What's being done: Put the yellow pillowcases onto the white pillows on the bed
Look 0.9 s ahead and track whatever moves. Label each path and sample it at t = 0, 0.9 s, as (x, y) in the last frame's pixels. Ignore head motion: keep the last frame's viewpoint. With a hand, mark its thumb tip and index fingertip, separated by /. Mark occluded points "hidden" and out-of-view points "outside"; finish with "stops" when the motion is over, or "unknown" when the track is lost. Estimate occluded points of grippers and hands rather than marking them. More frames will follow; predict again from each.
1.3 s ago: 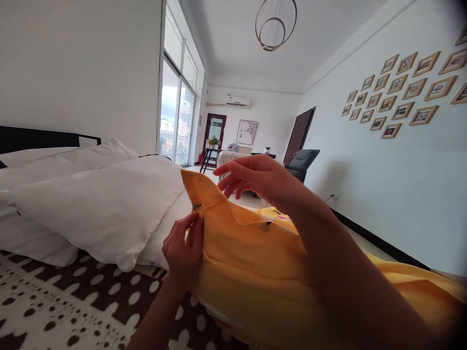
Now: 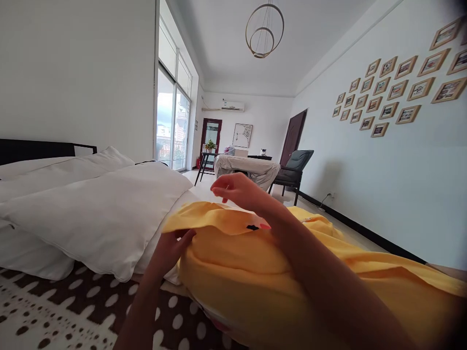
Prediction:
pillow in yellow pillowcase: (266, 277) (302, 274)
right hand: (214, 191)/(214, 198) (214, 241)/(213, 237)

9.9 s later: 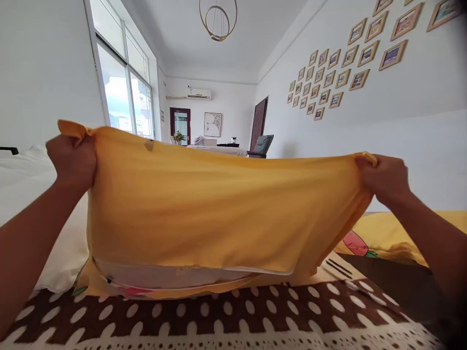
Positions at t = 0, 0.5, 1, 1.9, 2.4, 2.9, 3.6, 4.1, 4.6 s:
pillow in yellow pillowcase: (215, 219) (209, 236) (237, 157) (201, 183) (177, 189) (196, 148) (187, 169) (154, 141) (190, 172)
right hand: (354, 160)/(366, 170) (317, 196)/(310, 197) (342, 15)/(336, 19) (207, 65)/(186, 37) (231, 105)/(240, 108) (251, 49)/(254, 65) (237, 13)/(221, 31) (250, 229)/(242, 225) (318, 174)/(313, 181)

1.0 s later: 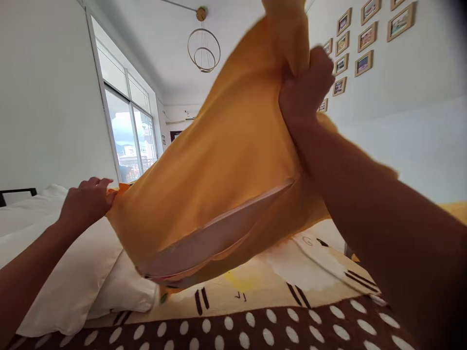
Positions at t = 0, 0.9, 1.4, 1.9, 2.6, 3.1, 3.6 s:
pillow in yellow pillowcase: (230, 180) (198, 210) (179, 215) (193, 177) (186, 198) (157, 179) (189, 199)
left hand: (118, 186)/(119, 181) (132, 113)/(127, 118) (120, 139)/(115, 136) (113, 120)/(101, 128) (195, 105)/(188, 115) outside (36, 67)/(21, 94)
right hand: (290, 70)/(287, 72) (193, 120)/(175, 103) (219, 137)/(227, 139) (228, 97)/(233, 106) (211, 81)/(203, 90) (255, 246)/(247, 242) (310, 185)/(308, 192)

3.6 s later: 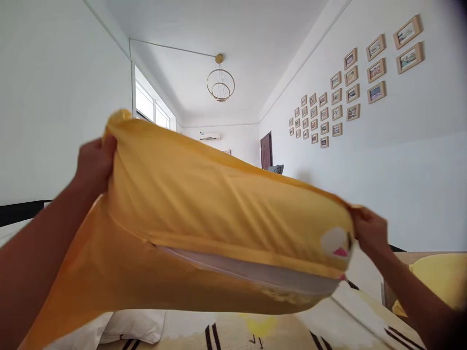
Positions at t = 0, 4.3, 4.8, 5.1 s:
pillow in yellow pillowcase: (212, 228) hidden (240, 340) (246, 336)

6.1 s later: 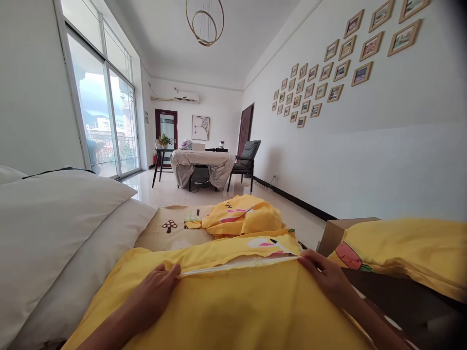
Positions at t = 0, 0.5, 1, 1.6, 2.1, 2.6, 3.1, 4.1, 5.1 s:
pillow in yellow pillowcase: (226, 297) (222, 298) (218, 291) (215, 296) (164, 302) (156, 292) (177, 284) (174, 291) (177, 288)
left hand: (180, 274)/(176, 287) (167, 274)/(176, 265) (169, 266)/(174, 266) (165, 275)/(161, 289) (122, 275)/(119, 284) (231, 301)/(228, 306) (262, 292)/(262, 297) (256, 289)/(257, 285) (259, 281)/(257, 267)
right hand: (295, 259)/(298, 270) (286, 261)/(281, 250) (283, 257)/(280, 259) (290, 281)/(297, 285) (242, 277)/(249, 273) (258, 281)/(268, 283) (273, 265)/(266, 264) (271, 261)/(258, 251) (261, 250)/(255, 239)

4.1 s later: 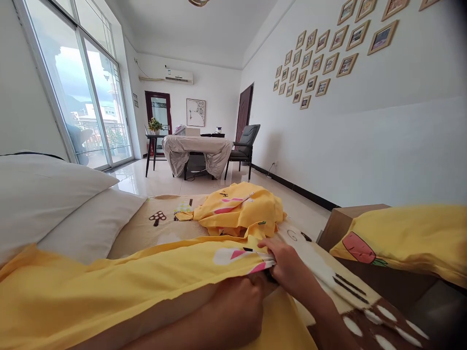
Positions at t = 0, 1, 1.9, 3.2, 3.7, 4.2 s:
pillow in yellow pillowcase: (157, 297) (159, 294) (161, 295) (170, 300) (174, 298) (175, 295)
left hand: (254, 304)/(256, 297) (258, 293)/(255, 272) (255, 286)/(265, 269) (254, 255)/(257, 254) (260, 263)/(266, 255) (265, 281)/(277, 285)
right hand: (274, 265)/(257, 251) (261, 251)/(253, 236) (264, 248)/(257, 234) (260, 250)/(252, 241) (259, 250)/(254, 238) (265, 256)/(258, 244)

